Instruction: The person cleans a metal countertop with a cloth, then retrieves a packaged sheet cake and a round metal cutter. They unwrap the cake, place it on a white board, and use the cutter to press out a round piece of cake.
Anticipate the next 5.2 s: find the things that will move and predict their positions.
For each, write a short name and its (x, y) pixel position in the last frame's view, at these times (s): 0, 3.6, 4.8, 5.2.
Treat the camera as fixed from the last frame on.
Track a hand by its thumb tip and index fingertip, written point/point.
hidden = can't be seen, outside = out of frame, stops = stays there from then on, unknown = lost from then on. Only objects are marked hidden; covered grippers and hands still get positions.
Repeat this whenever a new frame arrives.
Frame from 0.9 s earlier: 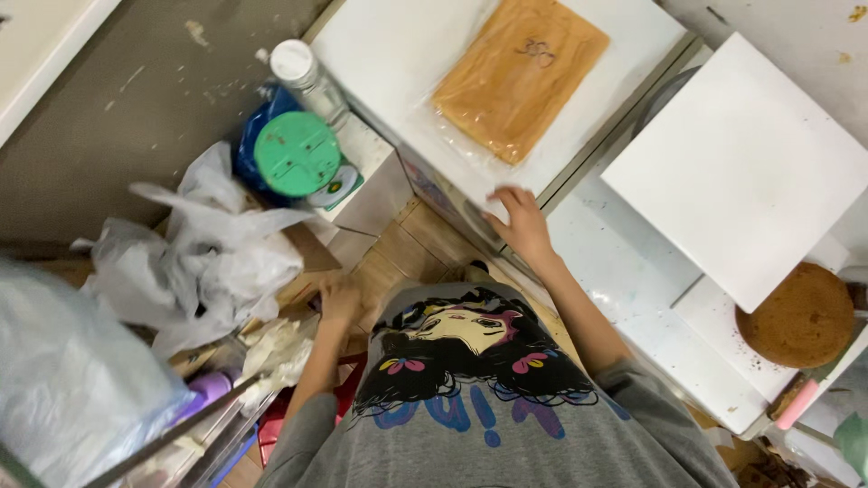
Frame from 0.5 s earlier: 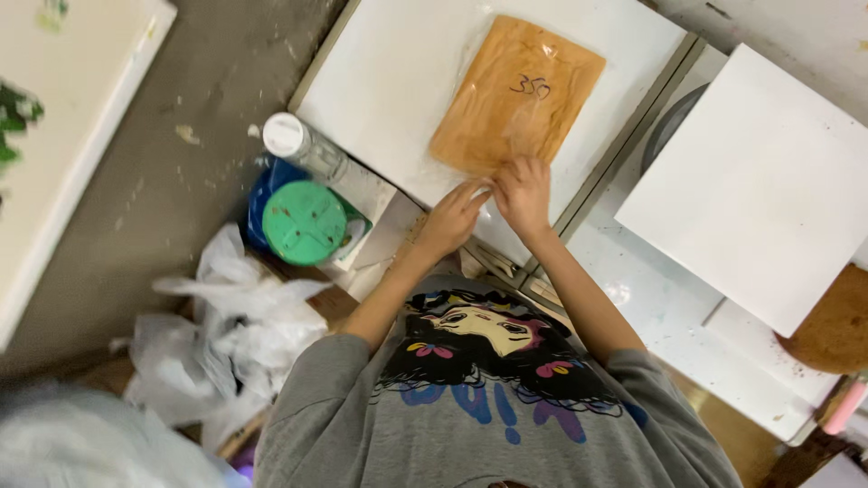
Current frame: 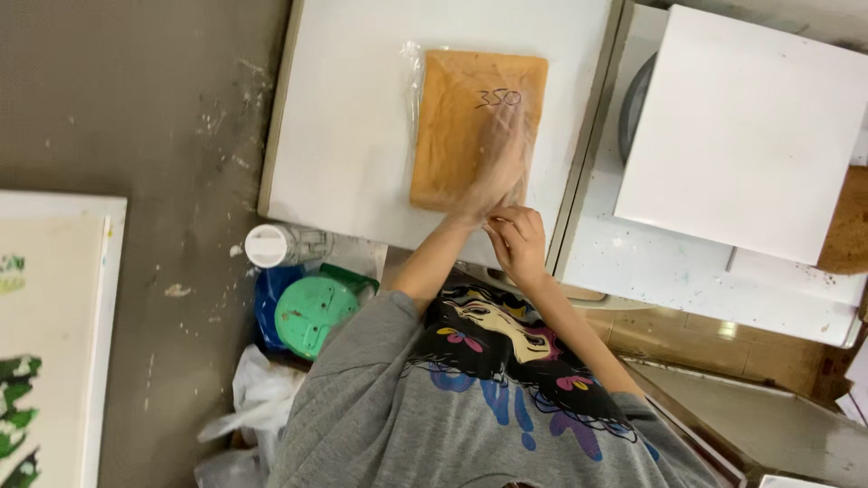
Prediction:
rectangular golden sheet cake: (477, 131) (299, 184) (721, 100) (751, 135)
clear plastic bag: (475, 136) (506, 77) (488, 80) (488, 80)
left hand: (519, 132)/(517, 96) (280, 152)/(324, 118) (784, 46)/(767, 44) (726, 92)/(704, 70)
right hand: (485, 224)/(490, 220) (560, 33)/outside outside outside

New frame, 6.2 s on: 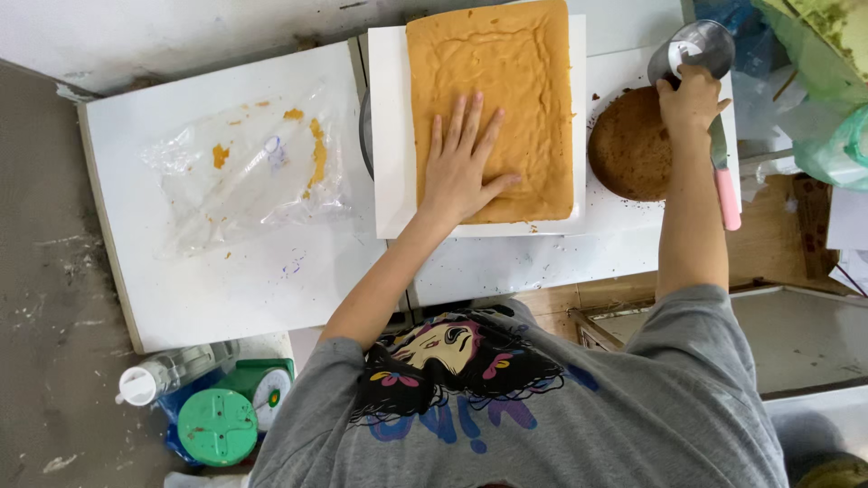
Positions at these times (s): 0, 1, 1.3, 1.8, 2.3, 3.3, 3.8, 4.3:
rectangular golden sheet cake: (491, 114) (453, 151) stops
clear plastic bag: (250, 171) (238, 176) (249, 172) (245, 216) (253, 229) outside outside hidden
round metal ring cutter: (693, 57) (472, 85) (466, 125) stops
white square cake board: (477, 126) (453, 141) stops
left hand: (519, 181)/(499, 111) (305, 220)/(297, 193) (269, 212)/(279, 210) (254, 299)/(263, 286) (255, 247)/(246, 235) (593, 315)/(629, 280) (653, 259)/(672, 222) (662, 262)/(684, 227)
right hand: (661, 84)/(679, 69) (490, 132)/(479, 117) (383, 249)/(377, 251) (274, 264)/(255, 254) (286, 239)/(292, 235) outside outside outside

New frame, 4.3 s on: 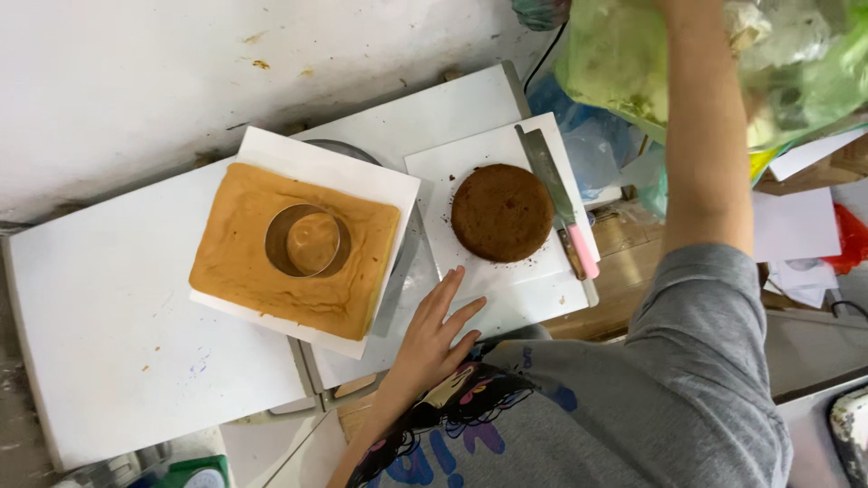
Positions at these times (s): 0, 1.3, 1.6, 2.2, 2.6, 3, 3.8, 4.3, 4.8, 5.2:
left hand: (478, 331)/(483, 299) (257, 358)/(230, 321) outside/(231, 463) outside outside outside outside outside outside (427, 463)/(423, 435)
right hand: (683, 10)/outside (490, 402)/(412, 336) (566, 476)/(524, 396) outside outside outside outside outside outside (484, 481)/(489, 445)

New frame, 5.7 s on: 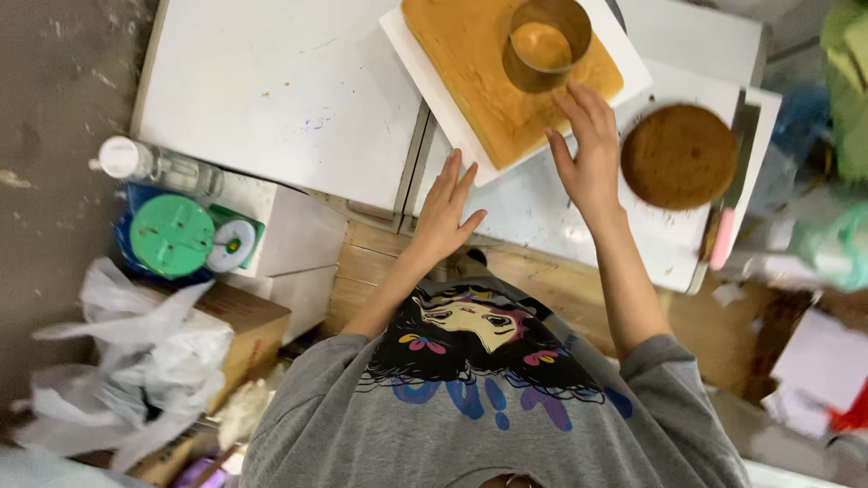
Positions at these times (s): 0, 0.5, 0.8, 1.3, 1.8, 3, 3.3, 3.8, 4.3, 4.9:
rectangular golden sheet cake: (505, 65) (505, 65) (514, 64) (545, 39) stops
round metal ring cutter: (545, 42) outside outside (485, 26) (480, 31) (475, 33) (476, 26) (475, 25) (478, 34) (468, 29)
white square cake board: (510, 70) (511, 55) (518, 53) (529, 57) (532, 51) stops
left hand: (481, 212)/(472, 166) (492, 206)/(489, 166) (466, 172)/(464, 150) (452, 106)/(438, 88) (436, 52)/(426, 40) (450, 54)/(433, 35) (451, 49)/(432, 31) (452, 43)/(435, 27) (455, 53)/(436, 34) (439, 87)/(454, 92)
right hand: (550, 136)/(556, 103) (536, 42)/(541, 33) outside (513, 66)/(502, 59) (508, 29)/outside (508, 5)/(504, 5) outside outside outside (429, 54)/outside

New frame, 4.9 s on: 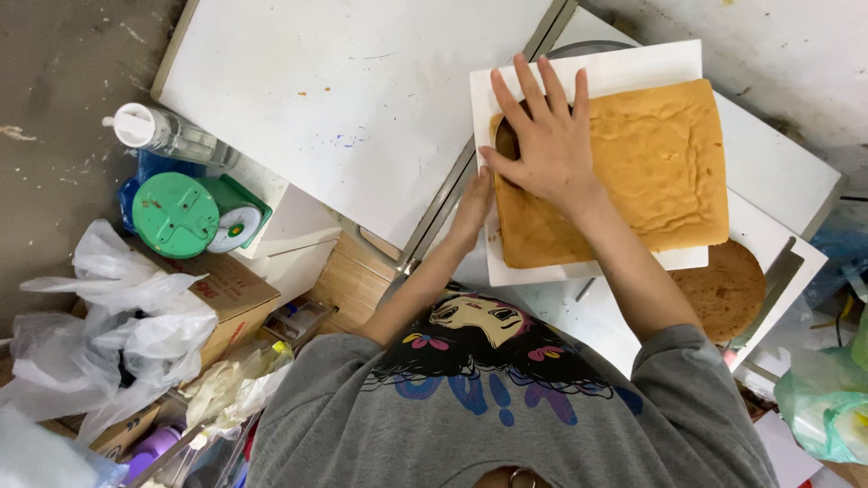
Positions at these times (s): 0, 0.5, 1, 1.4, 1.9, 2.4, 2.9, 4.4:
round metal ring cutter: (529, 142) (528, 145) (527, 155) (526, 150) (527, 147) (536, 126) (554, 103) (517, 187)
left hand: (482, 159)/(496, 157) (467, 165)/(500, 160) (500, 158)/(489, 152) (495, 161)/(491, 158) (490, 149)/(485, 143) (558, 137)/(544, 141) (528, 120)/(533, 101) (482, 175)/(484, 151)
right hand: (480, 151)/(494, 74) (487, 163)/(486, 93) (506, 143)/(487, 99) (501, 143)/(482, 104) (532, 121)/(522, 79) (569, 109)/(574, 103) (595, 94)/(598, 81) (558, 177)/(560, 175)

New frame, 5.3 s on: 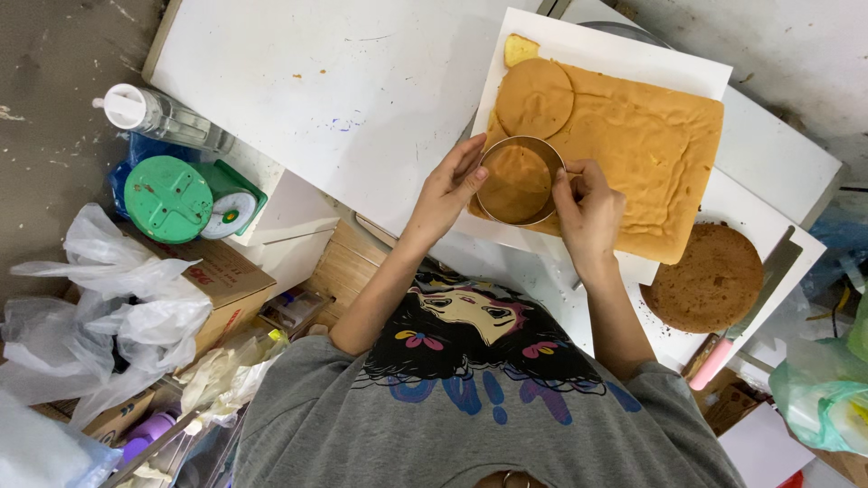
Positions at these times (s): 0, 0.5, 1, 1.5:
left hand: (484, 170)/(483, 137) (486, 180)/(477, 141) (489, 195)/(478, 167) (493, 197)/(476, 172)
right hand: (560, 171)/(563, 171) (491, 179)/(515, 119) (458, 226)/(487, 137) (469, 228)/(491, 144)

